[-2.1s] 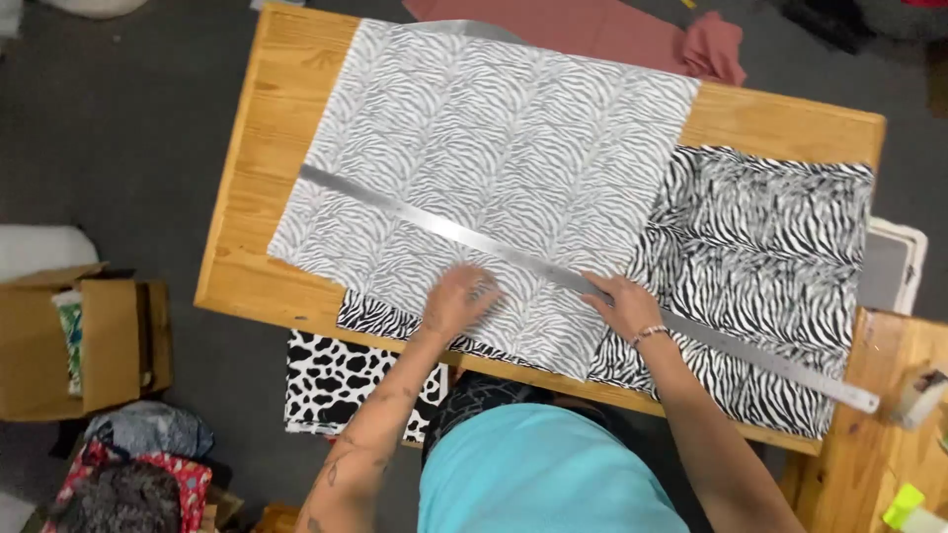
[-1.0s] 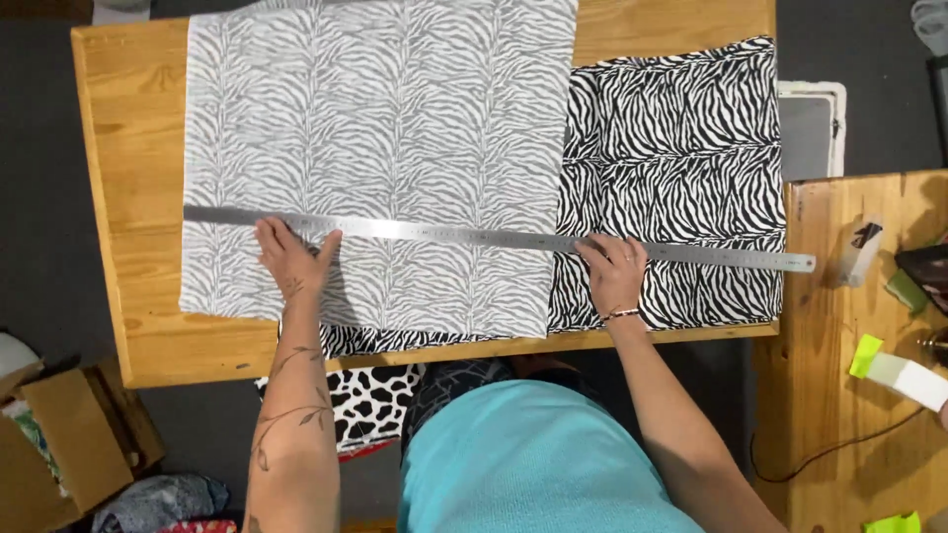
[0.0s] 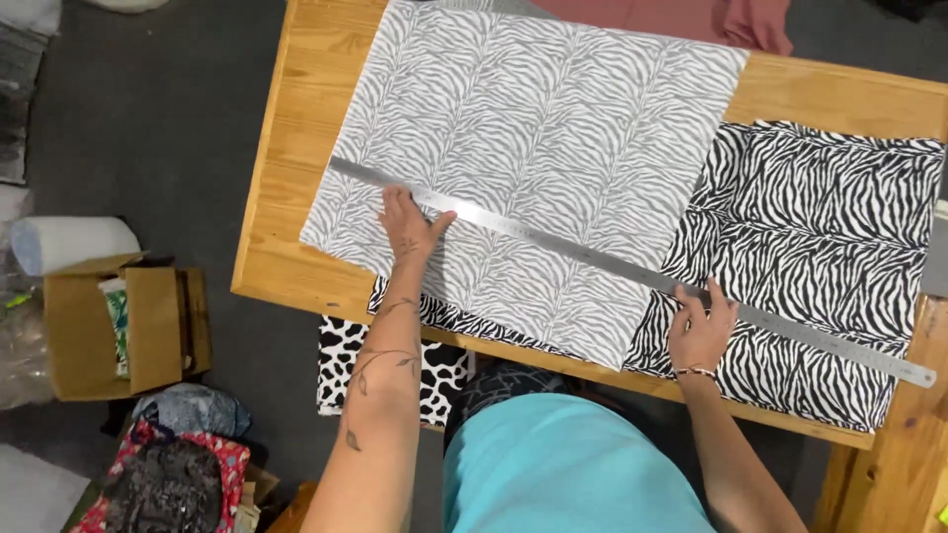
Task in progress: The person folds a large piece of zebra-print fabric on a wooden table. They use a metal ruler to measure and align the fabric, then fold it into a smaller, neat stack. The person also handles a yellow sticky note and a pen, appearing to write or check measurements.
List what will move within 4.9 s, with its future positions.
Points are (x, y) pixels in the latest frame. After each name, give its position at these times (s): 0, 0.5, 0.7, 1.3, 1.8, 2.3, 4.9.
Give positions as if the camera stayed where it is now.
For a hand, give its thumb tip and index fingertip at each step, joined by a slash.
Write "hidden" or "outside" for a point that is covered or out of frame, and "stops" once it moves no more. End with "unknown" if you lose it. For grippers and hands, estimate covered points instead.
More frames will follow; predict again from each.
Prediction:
large zebra-print fabric with pale reverse side: (526, 178) (526, 178) (526, 178) (505, 181) (516, 244) (489, 358) hidden
long metal ruler: (630, 271) (612, 259) (632, 243) (768, 174) (758, 232) stops
left hand: (457, 212)/(406, 188) (452, 221)/(399, 201) (446, 243)/(387, 233) (386, 242)/(341, 249) (365, 324)/(360, 317) (355, 507)/(361, 496) unknown
right hand: (689, 304)/(678, 290) (657, 283)/(667, 264) (661, 267)/(675, 251) (755, 273)/(777, 263) (627, 299)/(660, 287) (619, 413)/(640, 394) (582, 265)/(594, 227)

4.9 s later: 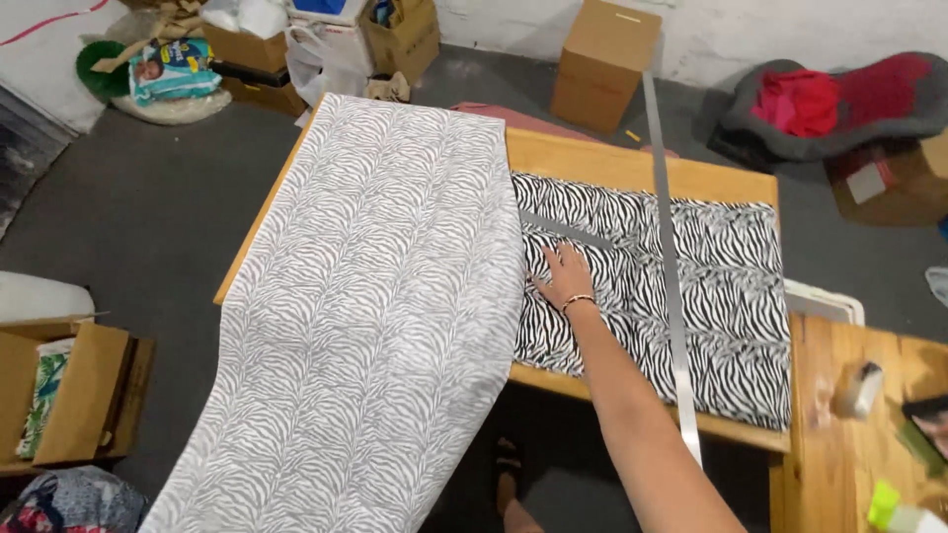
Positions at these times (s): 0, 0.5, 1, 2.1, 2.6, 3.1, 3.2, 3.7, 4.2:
large zebra-print fabric with pale reverse side: hidden (381, 277) (380, 266) (361, 254) (430, 274) (422, 285) (407, 288) (156, 372) outside
short metal ruler: (555, 228) (534, 219) (545, 229) (581, 239) (587, 258) stops
right hand: (537, 278)/(545, 248) (547, 241)/(555, 232) (580, 253)/(594, 255) (608, 317)/(620, 308) (476, 290)/(465, 277) (400, 267)/(404, 257) (371, 276)/(381, 264) outside outside/(14, 304)

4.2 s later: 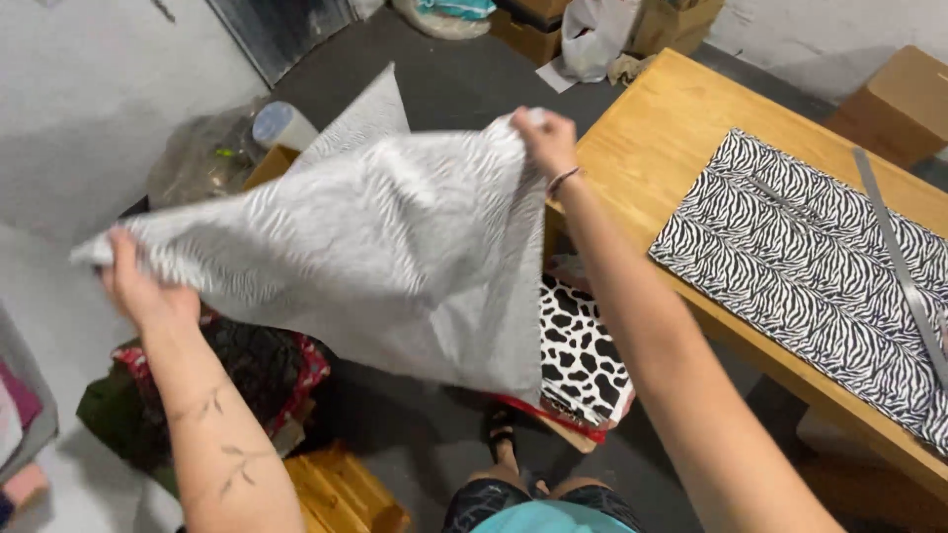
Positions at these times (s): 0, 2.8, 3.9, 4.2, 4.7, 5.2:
large zebra-print fabric with pale reverse side: (370, 244) (712, 128) (721, 240) (760, 236) (751, 239) (801, 242)
left hand: (120, 230)/(119, 225) outside (632, 235)/(605, 234) (623, 244)/(610, 242) (611, 242)/(596, 235) (689, 222)/(673, 211)
right hand: (514, 111)/(528, 134) (935, 353)/outside outside outside outside outside

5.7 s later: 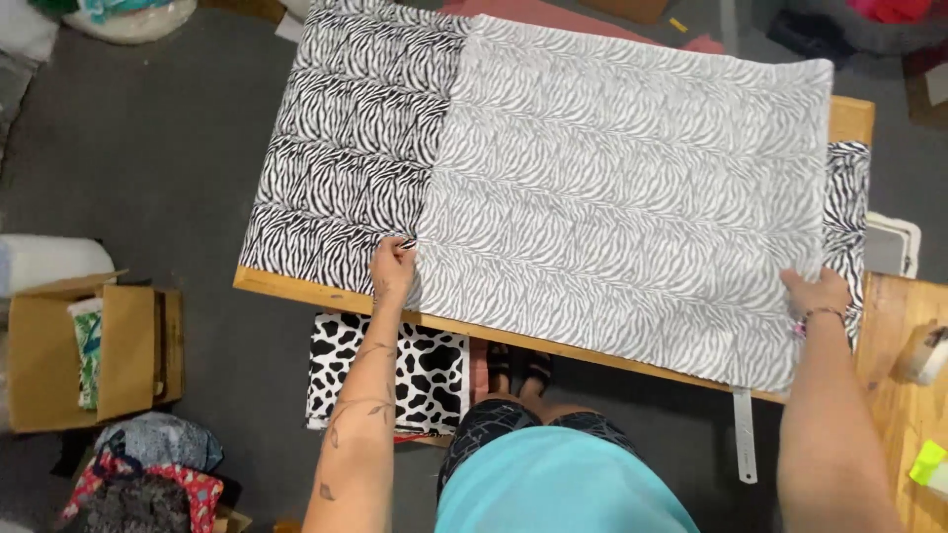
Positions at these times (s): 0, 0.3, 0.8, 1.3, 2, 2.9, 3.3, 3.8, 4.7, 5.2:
large zebra-print fabric with pale reverse side: (548, 192) (481, 172) (447, 170) (398, 163) (354, 141) stops
black-and-white zebra-print fabric strip: (846, 222) (846, 222) (846, 222) (846, 222) (846, 222) (846, 222) (846, 222) (846, 222) (686, 235) (618, 232)
metal scissors: hidden hidden hidden (516, 207) (486, 174) (551, 197) (561, 210) (577, 224) (593, 252) (489, 235)
left hand: (415, 252)/(407, 241) (553, 361)/(540, 280) (546, 348)/(533, 351) (416, 277)/(421, 280) (488, 258)/(462, 236) (464, 256)/(405, 253) (448, 280)/(389, 277) (427, 292)/(408, 301) (521, 316)/(521, 306) (417, 298)/(403, 292)
right hand: (781, 269)/(805, 278) (669, 198)/(696, 174) (591, 229)/(629, 220) (496, 213)/(497, 181) (503, 204)/(504, 171) (547, 225)/(556, 217) (556, 233)/(565, 230) (570, 243)/(578, 243) (585, 254)/(593, 250) (485, 266)/(488, 263)

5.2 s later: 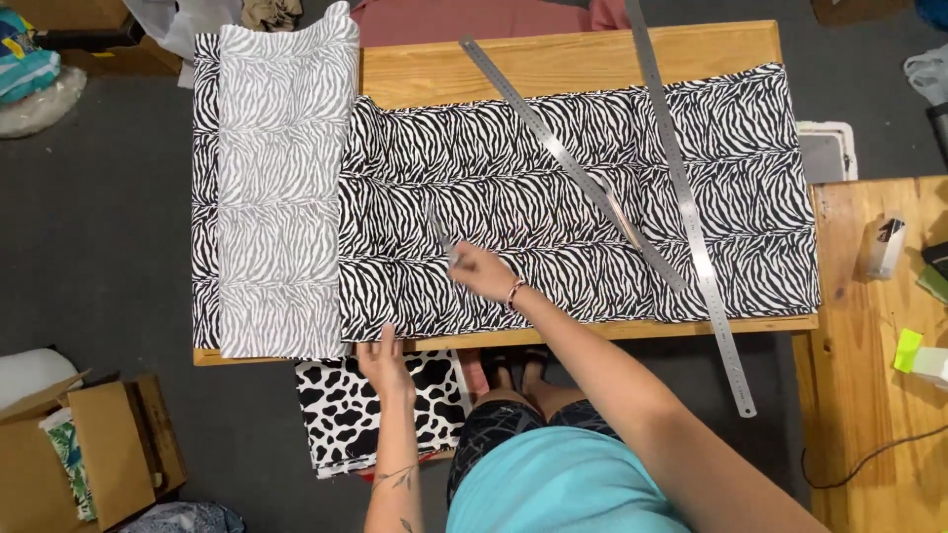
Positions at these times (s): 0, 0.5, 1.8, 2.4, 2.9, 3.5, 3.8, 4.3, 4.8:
black-and-white zebra-print fabric strip: (570, 210) (612, 204) (539, 203) (539, 203) (581, 191) (547, 194) (541, 191) (504, 200) (533, 196)
long metal ruler: (684, 197) (684, 197) (789, 154) outside outside outside outside (889, 194) (947, 186)
short metal ruler: (569, 166) (569, 166) (564, 152) (549, 143) (543, 160) stops
metal scissors: (446, 241) (449, 328) (467, 317) stops
pale pink pen: (622, 219) (622, 219) (624, 216) (609, 215) (603, 217) (603, 217) (603, 217) (593, 207) (584, 197)
left hand: (391, 324)/(375, 321) (438, 284)/(438, 257) (610, 210)/(600, 215) (614, 237)/(569, 222) (831, 215)/(808, 215) (792, 220)/(764, 192) (728, 203)/(712, 170) (624, 202)/(623, 172) (605, 207)/(569, 187)
right hand: (450, 274)/(453, 270) (455, 349)/(465, 353) (748, 275)/(761, 256) (847, 307)/(868, 293) (880, 318)/(900, 305) (868, 332)/(890, 321) (814, 331)/(834, 322) (749, 326)/(798, 303) (733, 281)/(752, 244)

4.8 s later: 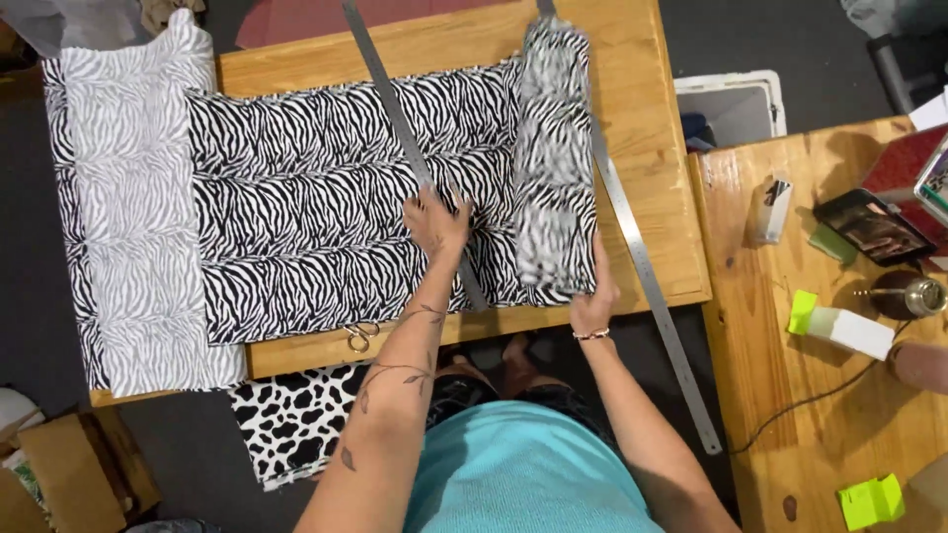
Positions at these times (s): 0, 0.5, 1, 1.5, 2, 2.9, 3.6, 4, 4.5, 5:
black-and-white zebra-print fabric strip: (400, 200) (385, 203) (384, 205) (384, 202) (363, 197) (478, 185) (447, 191) (445, 195) (610, 217) (854, 522)
short metal ruler: (415, 160) (416, 143) (456, 156) (467, 141) (332, 151) (440, 124) (341, 172) (349, 171) (408, 174) (590, 195)
pale pink pen: (452, 195) (443, 186) (459, 176) (468, 161) (335, 171) (422, 176) (349, 215) (353, 215) (417, 197) (618, 239)
left hand: (472, 205)/(433, 187) (453, 200)/(440, 207) (471, 193)/(470, 197) (509, 175)/(488, 177) (383, 193)/(359, 193) (440, 191)/(427, 205) (388, 231)/(372, 235) (388, 237)/(373, 239) (441, 219)/(436, 221) (605, 258)/(599, 268)
right hand: (587, 272)/(595, 234) (553, 274)/(560, 244) (558, 277)/(557, 246) (560, 278)/(556, 246) (517, 295)/(507, 257) (592, 231)/(612, 205) (503, 215)/(533, 201) (497, 231)/(507, 204) (668, 339)/(683, 317) outside

